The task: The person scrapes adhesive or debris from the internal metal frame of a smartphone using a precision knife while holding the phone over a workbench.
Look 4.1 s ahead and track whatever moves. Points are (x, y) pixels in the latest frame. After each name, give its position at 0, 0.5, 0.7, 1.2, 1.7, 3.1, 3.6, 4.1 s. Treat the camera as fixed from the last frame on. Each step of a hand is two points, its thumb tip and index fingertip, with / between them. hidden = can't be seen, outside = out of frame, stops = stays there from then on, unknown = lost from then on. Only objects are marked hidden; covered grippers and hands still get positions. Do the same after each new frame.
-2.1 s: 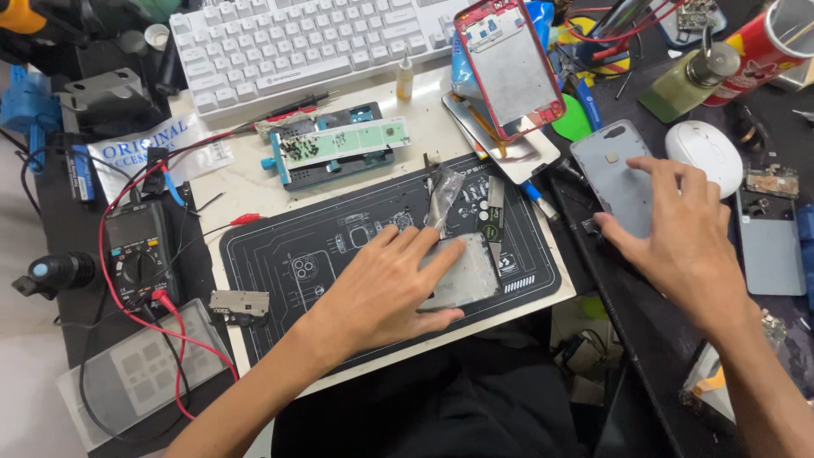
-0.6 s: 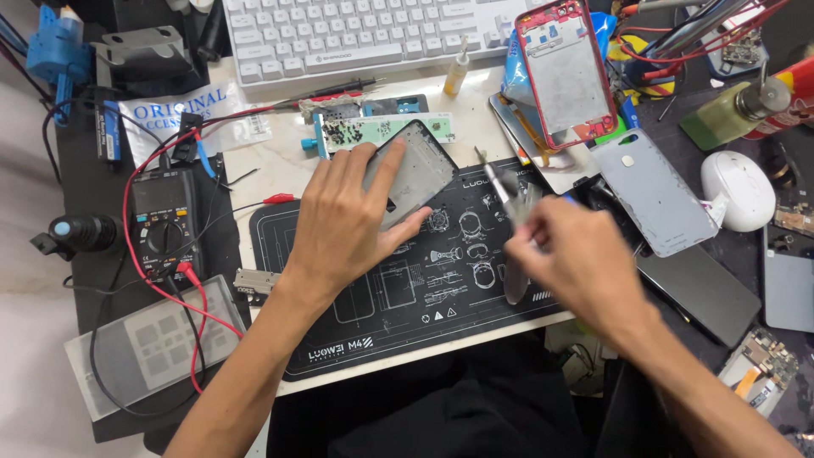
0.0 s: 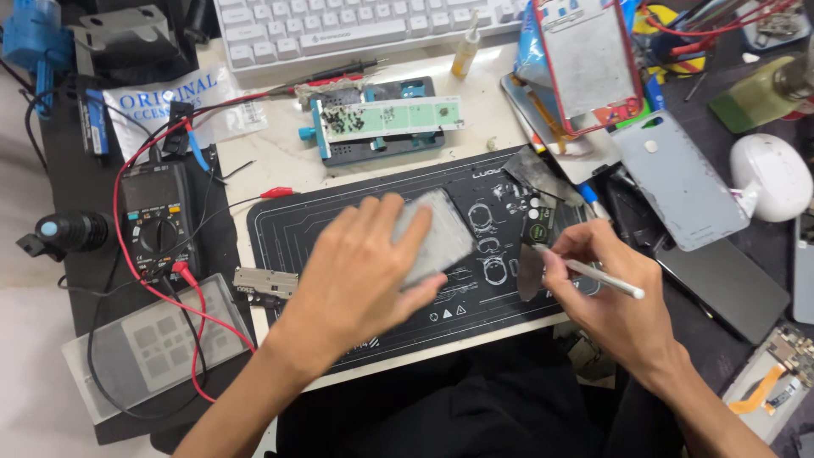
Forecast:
smartphone metal frame: (401, 252) (393, 255) (401, 252) (419, 258) (419, 254) (409, 257) stops
silver precision knife: (579, 267) (521, 289) (527, 291) (536, 308) (542, 308) (524, 305) (525, 320) (522, 304)
left hand: (435, 281)/(417, 216) (425, 293)/(409, 236) (431, 287)/(413, 235) (446, 290)/(423, 217) (444, 286)/(421, 214) (428, 284)/(407, 226) (403, 278)/(392, 256) (436, 295)/(415, 225)
right hand: (546, 259)/(564, 248) (500, 286)/(511, 271) (503, 279)/(513, 262) (508, 295)/(514, 286) (513, 294)/(516, 282) (498, 290)/(503, 278) (491, 300)/(499, 290) (489, 287)/(497, 275)

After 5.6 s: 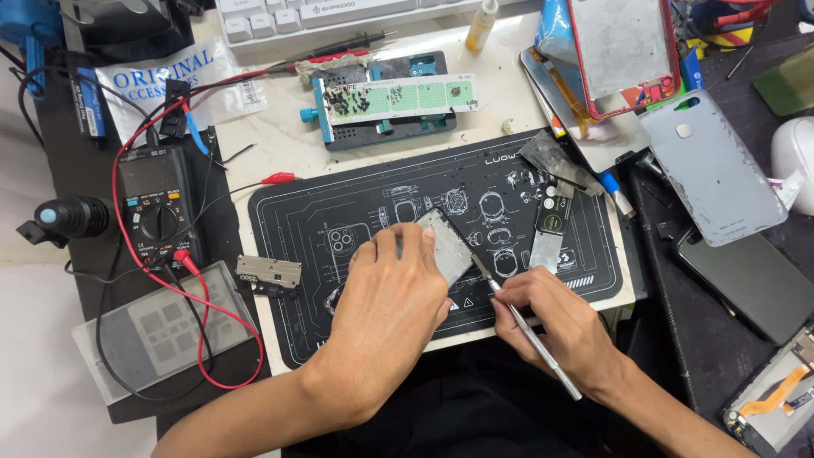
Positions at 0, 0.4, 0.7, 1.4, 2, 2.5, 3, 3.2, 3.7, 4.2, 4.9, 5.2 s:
smartphone metal frame: (415, 262) (415, 263) (411, 263) (410, 265) (410, 264) (409, 269) (402, 273) (400, 270) (389, 270) (392, 273) (396, 270) (398, 266)
silver precision knife: (525, 327) (528, 350) (523, 332) (525, 324) (516, 308) (502, 289) (495, 280) (495, 275) (500, 273) (503, 274) (511, 275) (510, 272)
left hand: (442, 299)/(419, 226) (441, 300)/(412, 230) (431, 302)/(416, 225) (430, 304)/(413, 224) (430, 302)/(409, 229) (426, 306)/(410, 233) (423, 310)/(411, 237) (420, 310)/(410, 237) (409, 311)/(410, 238) (410, 312)/(413, 237) (421, 307)/(411, 233) (419, 306)/(411, 233)
right hand: (495, 309)/(507, 297) (502, 325)/(512, 320) (495, 311)/(505, 300) (493, 307)/(505, 294) (489, 299)/(498, 283) (474, 279)/(481, 264) (466, 269)/(472, 250) (466, 265)/(472, 247) (467, 266)/(474, 247) (468, 264)/(477, 249) (471, 256)/(477, 241) (470, 255)/(478, 240)

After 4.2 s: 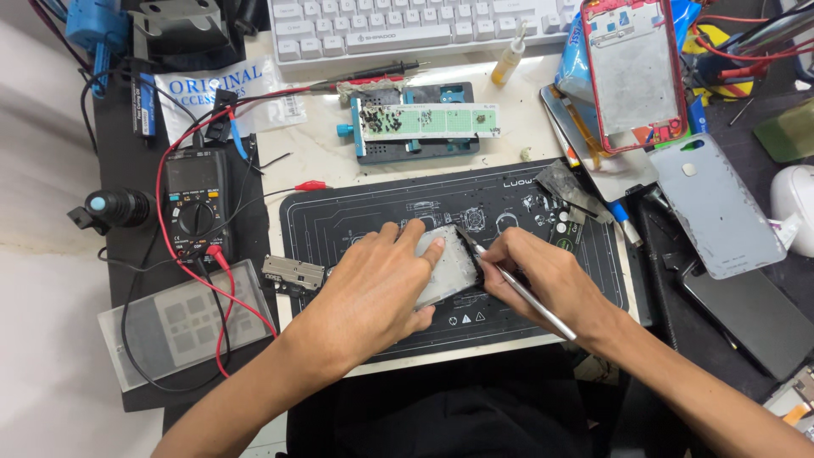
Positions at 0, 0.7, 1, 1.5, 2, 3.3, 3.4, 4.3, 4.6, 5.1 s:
smartphone metal frame: (411, 275) (415, 272) (417, 269) (407, 271) (409, 275) (414, 275) (413, 274) (414, 274) (405, 272) (390, 263)
left hand: (426, 314)/(433, 243) (437, 309)/(432, 238) (434, 308)/(431, 239) (416, 314)/(432, 239) (423, 316)/(430, 244) (434, 313)/(434, 238) (432, 312)/(433, 241) (433, 312)/(430, 242) (420, 316)/(431, 242) (403, 311)/(427, 236)

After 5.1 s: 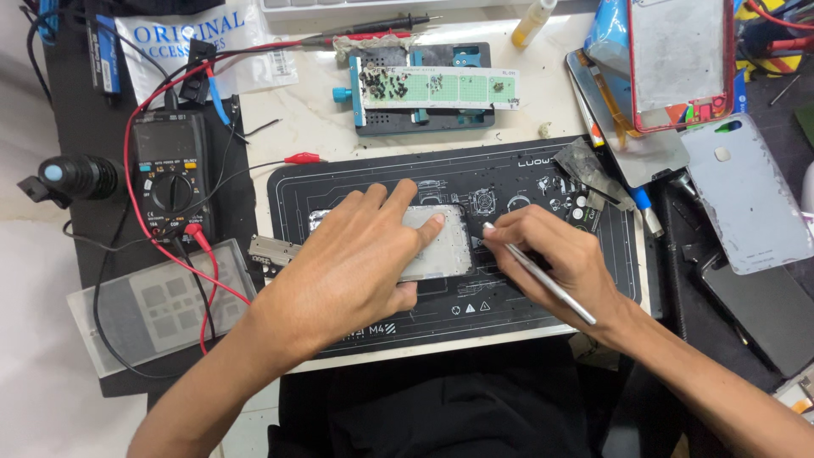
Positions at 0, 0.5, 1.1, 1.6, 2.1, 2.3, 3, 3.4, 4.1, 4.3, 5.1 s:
smartphone metal frame: (392, 244) (419, 264) (413, 258) (414, 260) (421, 264) (420, 262) (395, 243) (421, 260) stops
left hand: (405, 297)/(434, 215) (436, 305)/(434, 229) (433, 301)/(436, 225) (433, 305)/(437, 228) (441, 304)/(436, 229) (440, 303)/(440, 227) (406, 292)/(435, 215) (437, 305)/(438, 229) (441, 307)/(435, 234) (442, 306)/(436, 233) (438, 302)/(438, 228)

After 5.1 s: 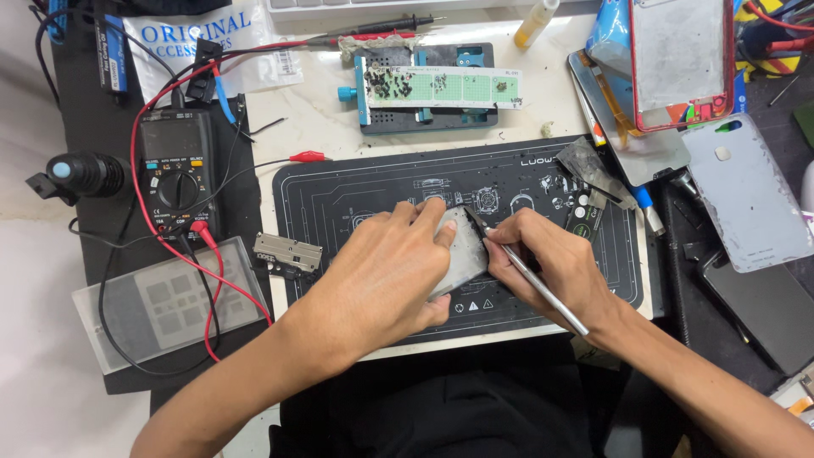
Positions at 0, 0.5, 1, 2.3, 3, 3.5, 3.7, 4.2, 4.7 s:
smartphone metal frame: (421, 262) (399, 244) (414, 254) (403, 248) (402, 248) (403, 247) (403, 247) (399, 240) (454, 249)
silver precision knife: (527, 272) (535, 256) (541, 268) (528, 270) (527, 266) (528, 265) (526, 259) (541, 271) (581, 257)
left hand: (440, 301)/(439, 227) (404, 292)/(439, 215) (436, 298)/(443, 223) (419, 298)/(438, 213) (417, 298)/(439, 213) (419, 301)/(439, 214) (418, 299)/(440, 214) (412, 292)/(439, 219) (454, 300)/(511, 251)
right hand: (488, 253)/(500, 239) (494, 243)/(500, 231) (497, 243)/(505, 229) (489, 250)/(496, 236) (485, 246)/(497, 232) (486, 244)/(499, 232) (489, 242)/(499, 228) (505, 250)/(510, 235) (530, 248)/(528, 241)

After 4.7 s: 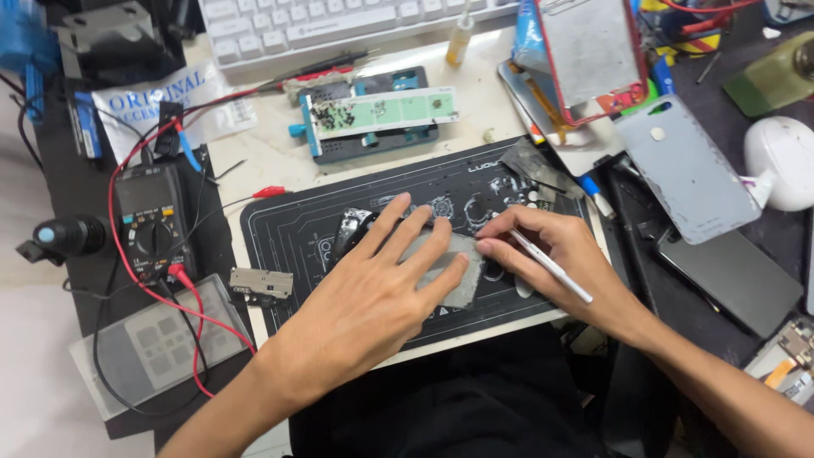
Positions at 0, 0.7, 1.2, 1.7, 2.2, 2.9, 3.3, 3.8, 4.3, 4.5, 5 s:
smartphone metal frame: (410, 260) (440, 224) (437, 235) (496, 314) (503, 319) (438, 261) (415, 235) (366, 208) (372, 215) stops
silver precision knife: (534, 252) (584, 242) (577, 246) (555, 259) (543, 267) (589, 261) (610, 255) (525, 287) (514, 290) stops
left hand: (418, 308)/(460, 254) (485, 304)/(469, 176) (489, 325)/(471, 189) (513, 351)/(517, 239) (512, 353)/(520, 248) (497, 349)/(465, 219) (448, 288)/(452, 185) (375, 207)/(403, 185) (387, 216)/(384, 182) (391, 220)/(385, 188) (392, 221)/(392, 191)
right hand: (486, 250)/(485, 244) (530, 229)/(515, 236) (527, 244)/(515, 248) (508, 255)/(514, 241) (501, 270)/(518, 247) (534, 252)/(547, 241) (548, 214)/(559, 246) (494, 274)/(494, 248) (478, 269)/(491, 260) stops

